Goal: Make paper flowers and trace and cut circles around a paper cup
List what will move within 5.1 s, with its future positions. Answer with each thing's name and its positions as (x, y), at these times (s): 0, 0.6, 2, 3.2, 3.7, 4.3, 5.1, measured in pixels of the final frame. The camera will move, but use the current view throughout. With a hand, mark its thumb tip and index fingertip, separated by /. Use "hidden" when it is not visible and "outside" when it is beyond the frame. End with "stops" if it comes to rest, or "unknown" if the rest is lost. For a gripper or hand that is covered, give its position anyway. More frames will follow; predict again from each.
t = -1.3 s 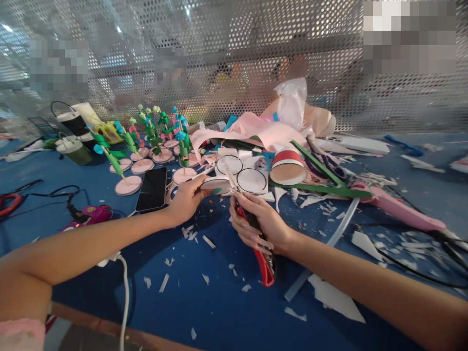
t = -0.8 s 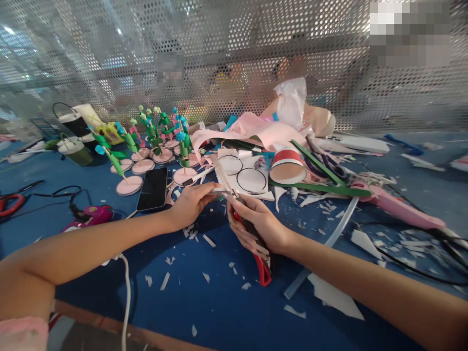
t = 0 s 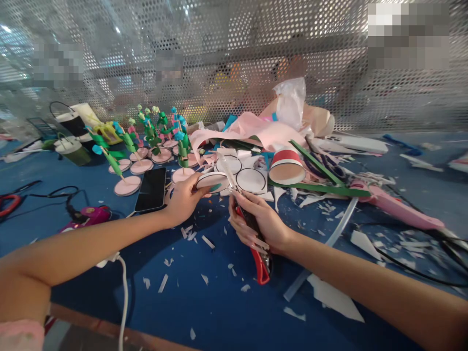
white disc with black outline: (211, 180) (213, 183) (211, 186) (215, 194) (212, 184) (212, 181) (214, 188)
left hand: (212, 186)/(212, 180) (214, 188)/(212, 188) (214, 189)/(214, 185) (217, 194)/(216, 194) (210, 181)/(210, 173) (213, 188)/(209, 179) (216, 193)/(216, 187)

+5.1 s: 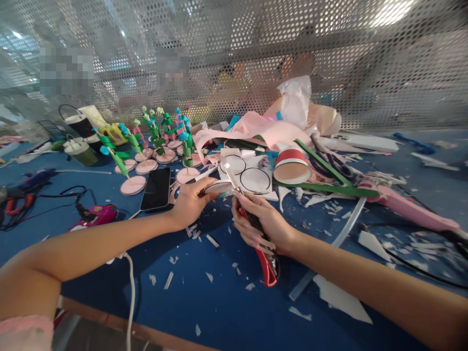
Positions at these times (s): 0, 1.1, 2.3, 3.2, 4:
left hand: (220, 193)/(220, 186) (219, 187)/(216, 186) (219, 191)/(222, 189) (216, 189)/(219, 185) (221, 187)/(214, 173)

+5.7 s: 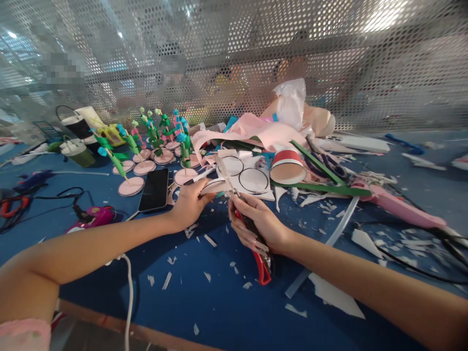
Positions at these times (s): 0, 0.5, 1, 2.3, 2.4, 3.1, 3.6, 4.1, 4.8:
left hand: (219, 191)/(214, 188) (219, 194)/(217, 184) (214, 186)/(210, 171) (217, 191)/(214, 184) (215, 187)/(210, 180) (215, 189)/(217, 185) (212, 186)/(209, 186) (214, 189)/(210, 193) (213, 183)/(213, 181)

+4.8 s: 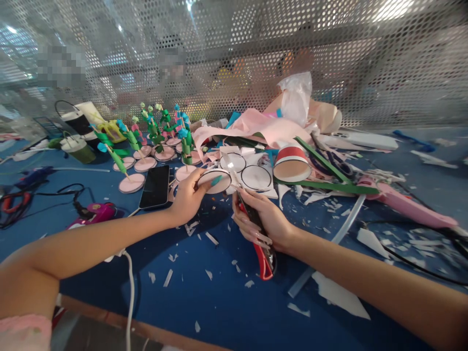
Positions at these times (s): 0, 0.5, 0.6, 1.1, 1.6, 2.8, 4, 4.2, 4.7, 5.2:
white disc with black outline: (214, 180) (213, 178) (213, 180) (214, 184) (213, 183) (216, 182) (216, 183) (217, 180) (221, 182) (227, 188)
red utility knife: (254, 227) (252, 229) (252, 229) (250, 227) (250, 227) (250, 223) (250, 222) (259, 208) (257, 209) (266, 194)
left hand: (215, 180)/(214, 178) (216, 182)/(213, 180) (216, 183)/(213, 181) (220, 186)/(217, 187) (216, 185)/(214, 188) (219, 184)/(218, 182) (221, 184)/(215, 176) (221, 182)/(213, 165) (226, 203)/(216, 159) (232, 207)/(225, 174)
right hand: (236, 189)/(238, 205) (234, 193)/(236, 206) (234, 194)/(235, 206) (230, 195)/(233, 209) (231, 195)/(235, 207) (232, 193)/(234, 206) (233, 192)/(236, 205) (246, 183)/(249, 190) (239, 186)/(240, 186) (256, 179)/(261, 180)

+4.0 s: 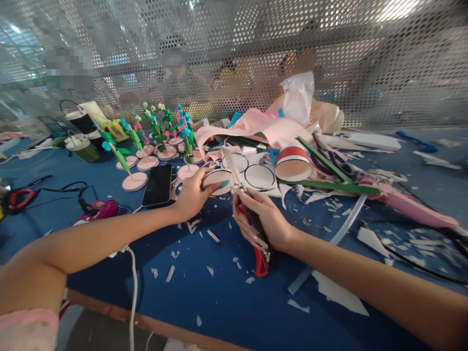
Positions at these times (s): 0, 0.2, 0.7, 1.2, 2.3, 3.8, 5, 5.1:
white disc with black outline: (218, 181) (219, 179) (222, 180) (228, 187) (214, 182) hidden (211, 177) (211, 177)
red utility knife: (252, 220) (260, 207) (259, 207) (267, 193) (259, 180) (257, 188) (257, 188) (271, 180)
long pink paper strip: (255, 128) (255, 128) (255, 128) (255, 128) (255, 128) (273, 264) (240, 243) (241, 242)
left hand: (222, 183)/(217, 175) (223, 181)/(215, 164) (228, 201)/(218, 158) (234, 205)/(226, 173) (220, 195)/(212, 170) unknown
right hand: (235, 190)/(238, 203) (248, 182)/(250, 188) (241, 185)/(241, 185) (258, 178)/(263, 178) (253, 182)/(270, 164) (234, 209)/(254, 221) (255, 196)/(265, 197) (266, 187)/(271, 185)

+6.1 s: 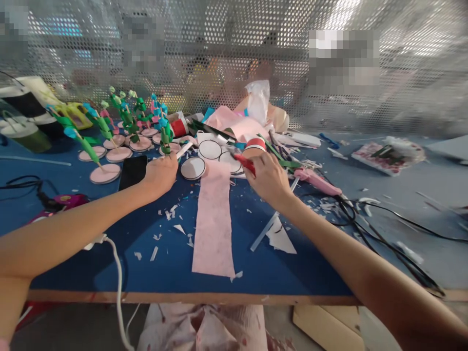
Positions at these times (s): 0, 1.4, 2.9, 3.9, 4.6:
red utility knife: (246, 163) (273, 177) stops
long pink paper strip: (214, 219) (188, 213) (191, 210) (194, 197) (205, 197)
white marker pen: (182, 151) (238, 201) hidden (284, 165) (252, 195)
red and white paper cup: (255, 149) (255, 149) hidden (265, 148) (225, 193)
black marker cap: hidden (207, 200) (196, 178) (197, 166) (213, 164)
left hand: (173, 166)/(173, 161) (212, 197)/(202, 210) (193, 213)/(193, 187) (189, 190)/(192, 174) (228, 202)/(212, 174)
right hand: (246, 165)/(249, 163) (235, 185)/(215, 199) unknown

